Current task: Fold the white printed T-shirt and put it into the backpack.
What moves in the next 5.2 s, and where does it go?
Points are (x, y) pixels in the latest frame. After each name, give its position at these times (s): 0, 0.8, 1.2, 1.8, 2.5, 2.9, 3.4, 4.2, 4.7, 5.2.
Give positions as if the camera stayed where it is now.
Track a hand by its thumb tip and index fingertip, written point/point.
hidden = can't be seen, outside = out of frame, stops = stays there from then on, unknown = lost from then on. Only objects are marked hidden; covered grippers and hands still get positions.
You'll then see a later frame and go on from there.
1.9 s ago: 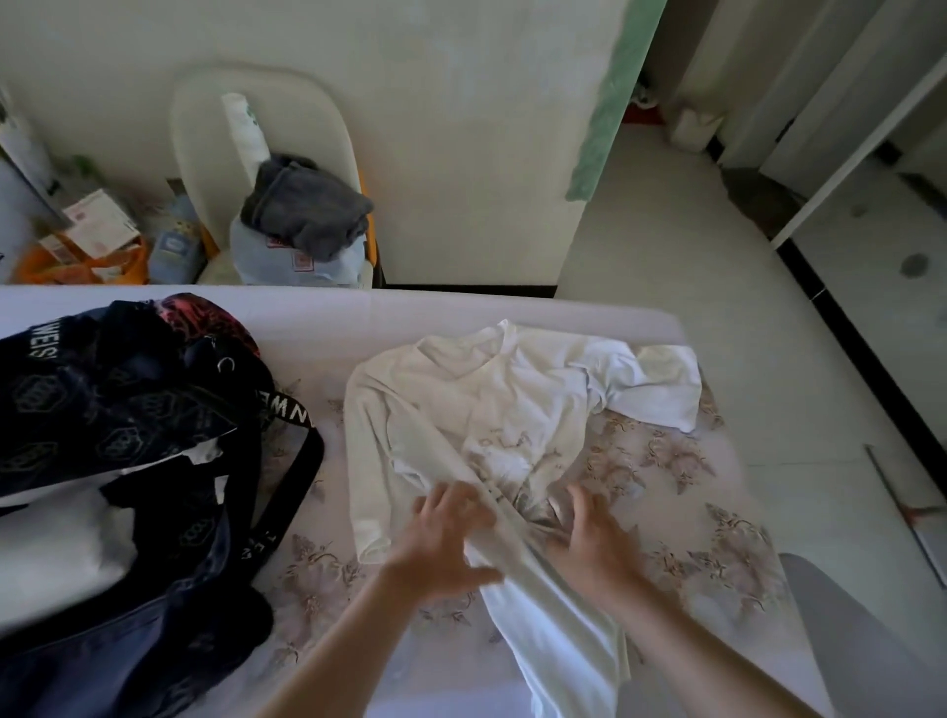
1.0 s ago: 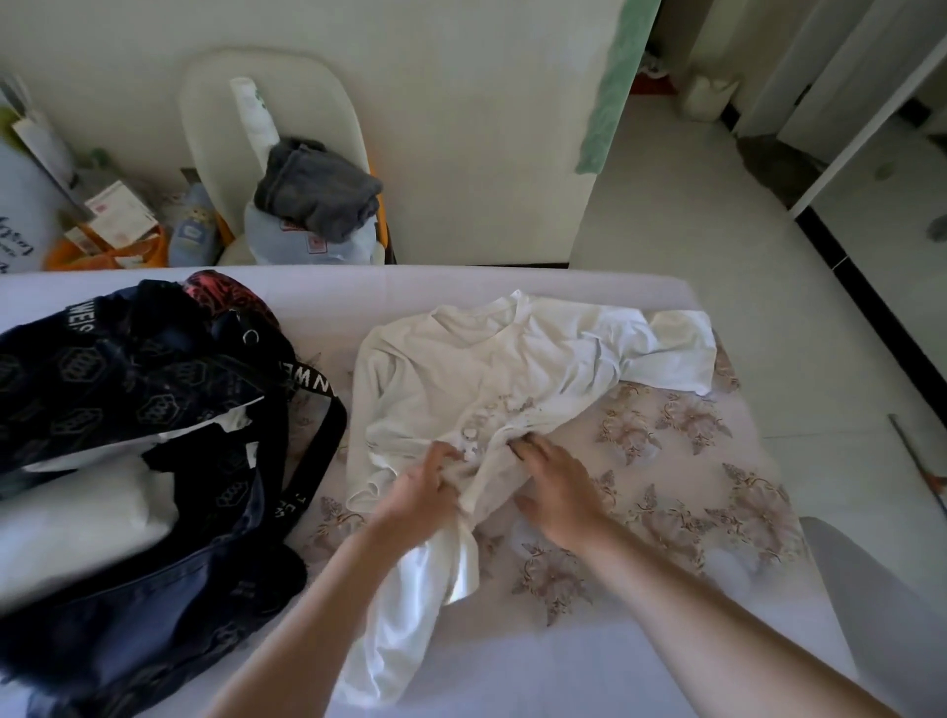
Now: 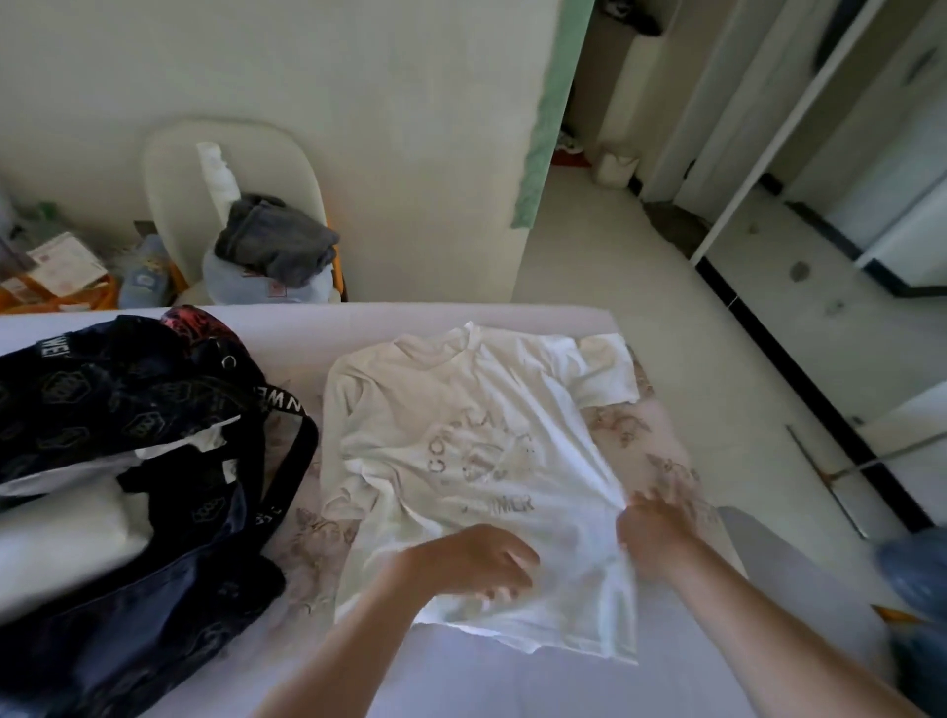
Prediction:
white printed T-shirt: (482, 466) (519, 530) (521, 553) (520, 580) (489, 529) (487, 514) (500, 503) (499, 505) (486, 488) (475, 490)
left hand: (521, 582)/(539, 566) (486, 686)/(473, 685) (473, 709)/(460, 655) (436, 475)/(449, 474) (383, 385)/(381, 390) (447, 402)/(457, 392) (518, 422)/(508, 379) (395, 429)/(376, 412) (320, 372)/(320, 361) (382, 446)/(372, 413)
right hand: (636, 535)/(622, 531) (610, 639)/(623, 657) (599, 672)/(563, 626) (521, 469)/(500, 469) (493, 401)/(491, 394) (517, 398)/(500, 370) (607, 407)/(625, 389) (492, 420)/(481, 399) (446, 417)/(445, 384) (456, 432)/(460, 396)

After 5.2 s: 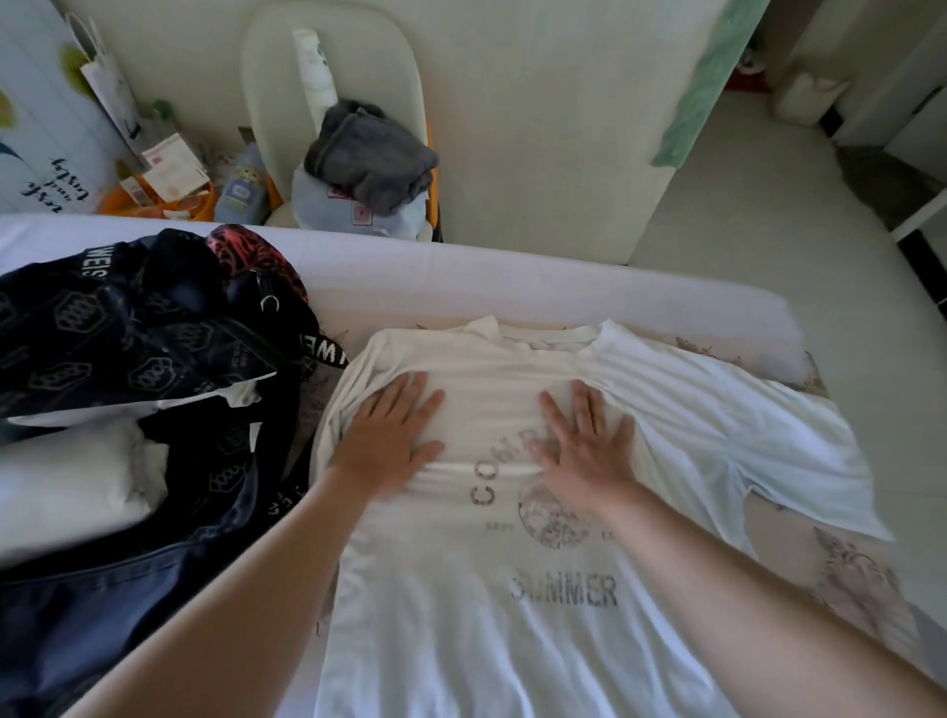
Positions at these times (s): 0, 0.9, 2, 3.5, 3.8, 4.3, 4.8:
white printed T-shirt: (547, 521) (562, 642) (655, 617) (559, 499) (555, 492) (569, 479) (552, 454)
left hand: (437, 437)/(433, 390) outside (616, 492)/(609, 457) (406, 433)/(396, 410) (405, 417)/(396, 405) (373, 356)/(397, 337) (426, 398)/(434, 371)
right hand: (535, 437)/(549, 389) outside (854, 541)/(842, 508) (600, 419)/(595, 403) (646, 396)/(647, 393) (688, 412)/(687, 401) (610, 431)/(591, 394)

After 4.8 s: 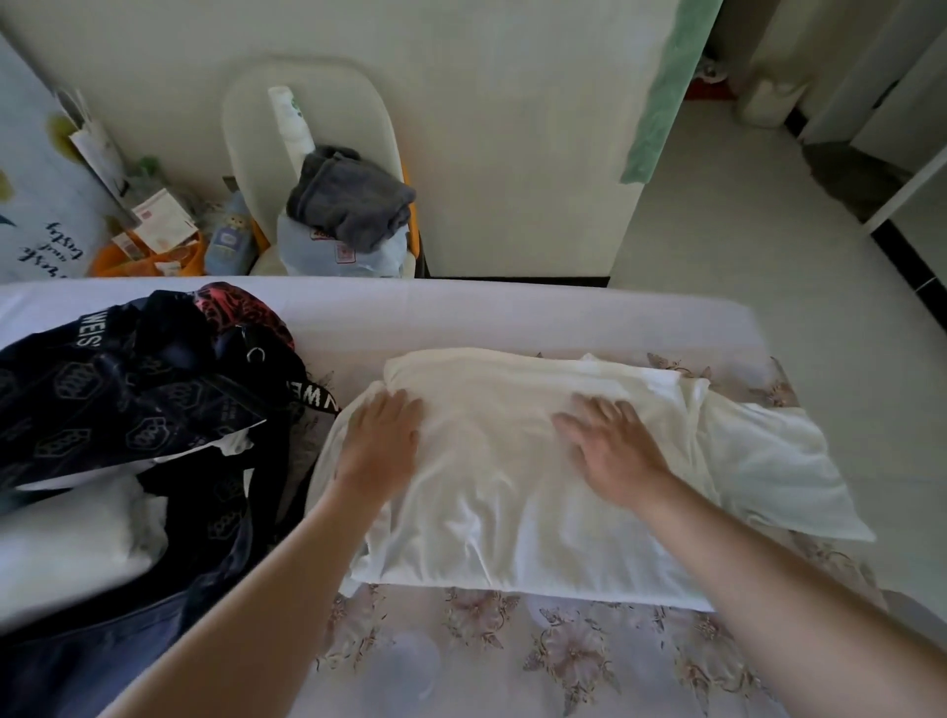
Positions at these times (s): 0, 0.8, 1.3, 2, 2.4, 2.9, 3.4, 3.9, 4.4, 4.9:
white printed T-shirt: (533, 477) (534, 492) (541, 509) (556, 605) (560, 607) (584, 602) (609, 599) (627, 596) (663, 608) (602, 609)
left hand: (409, 432)/(415, 405) (293, 577)/(300, 549) (335, 616)/(346, 606) outside/(600, 671) (663, 716)/(639, 689) (645, 485)/(652, 455) (704, 522)/(715, 484) (758, 437)/(753, 431) (801, 495)/(799, 469) (646, 446)/(671, 446)
right hand: (586, 450)/(566, 415) (551, 604)/(521, 578) (599, 623)/(573, 616) outside outside (748, 522)/(749, 535) (759, 555)/(773, 518) (836, 586)/(868, 565) (902, 607)/(904, 602) (753, 630)/(733, 577)

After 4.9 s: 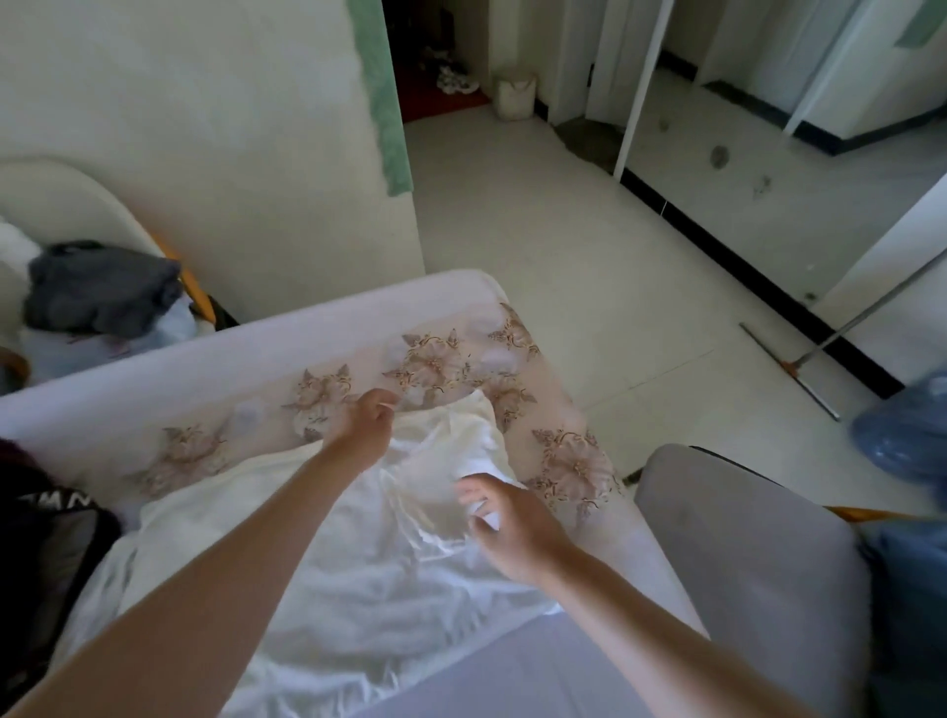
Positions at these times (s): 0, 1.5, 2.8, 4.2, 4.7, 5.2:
white printed T-shirt: (363, 563) (259, 615) (256, 572) (323, 627) (328, 623) (297, 678)
left hand: (383, 412)/(402, 404) (232, 509)/(278, 468) (314, 632)/(283, 571) outside outside outside
right hand: (475, 519)/(455, 485) (292, 602)/(302, 577) (307, 572)/(306, 518) (176, 636)/(151, 610) (169, 707)/(139, 699) (77, 688)/outside

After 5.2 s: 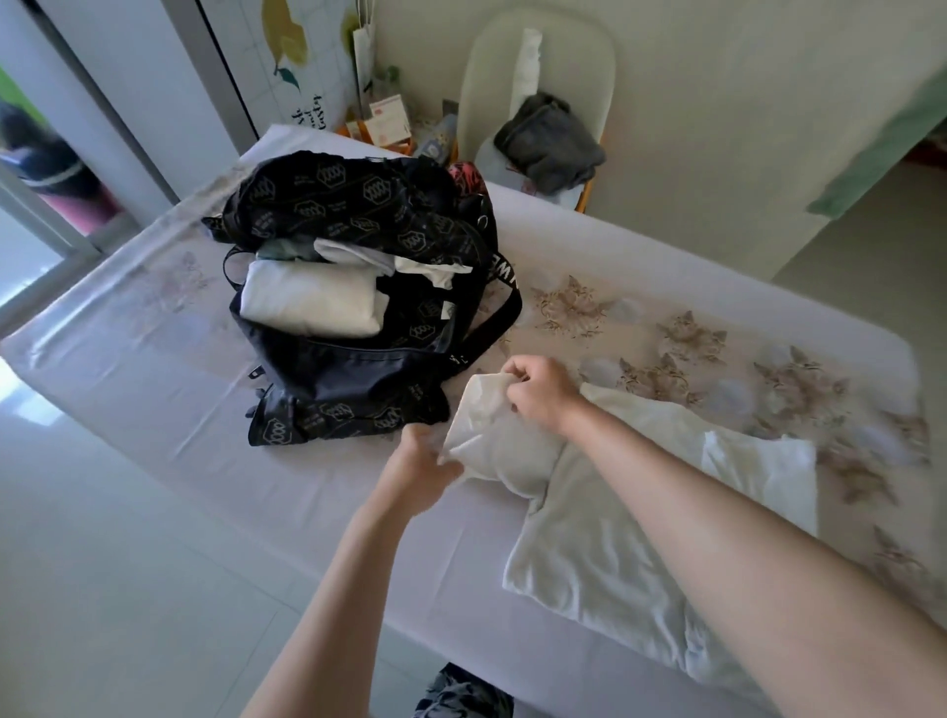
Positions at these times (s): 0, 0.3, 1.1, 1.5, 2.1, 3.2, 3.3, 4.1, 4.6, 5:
white printed T-shirt: (644, 518) (672, 552) (663, 539) (660, 529) (741, 562) (776, 576) (779, 579) (737, 527) (734, 509) (722, 498)
left hand: (458, 462)/(441, 443) (622, 490)/(606, 468) (542, 498)/(543, 483) (538, 484)/(534, 488) (714, 521)/(713, 511) (727, 695)/(738, 711) (758, 627)/(773, 641) (693, 392)/(693, 402) (739, 420)/(767, 425) (748, 442)/(764, 400)
right hand: (519, 395)/(501, 393) (667, 431)/(655, 436) (584, 391)/(584, 395) (576, 417)/(553, 411) (759, 442)/(750, 445) (799, 702)/outside (819, 645)/(804, 648) (800, 470)/(838, 446) (736, 496)/(776, 460) (783, 526)/(809, 493)

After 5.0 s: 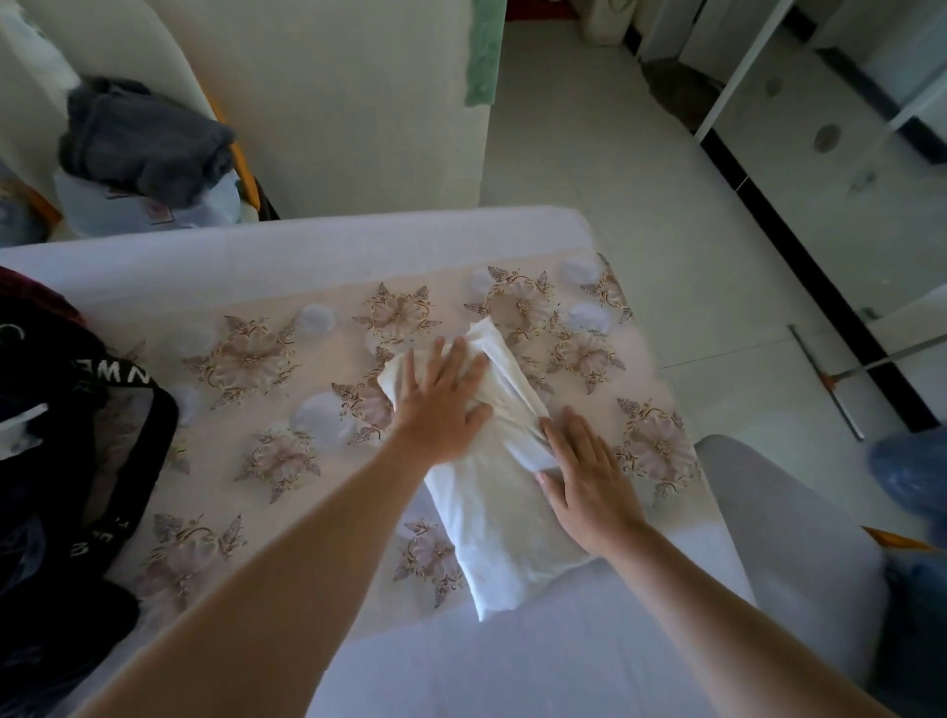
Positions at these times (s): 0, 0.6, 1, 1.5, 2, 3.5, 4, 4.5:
white printed T-shirt: (488, 474) (482, 470) (494, 500) (509, 582) (499, 544) (502, 563) (497, 512) (506, 513)
left hand: (483, 401)/(477, 350) (507, 605)/(499, 543) (462, 638)/(479, 591) (485, 636)/(465, 571) (504, 628)/(482, 544) (441, 584)/(437, 554) (424, 464)/(436, 481) (434, 492)/(416, 496)
right hand: (543, 468)/(551, 417) (544, 548)/(528, 507) (571, 643)/(544, 577) (562, 555)/(554, 542) (565, 516)/(566, 496) (561, 568)/(551, 527) (563, 438)/(575, 481) (576, 466)/(591, 483)

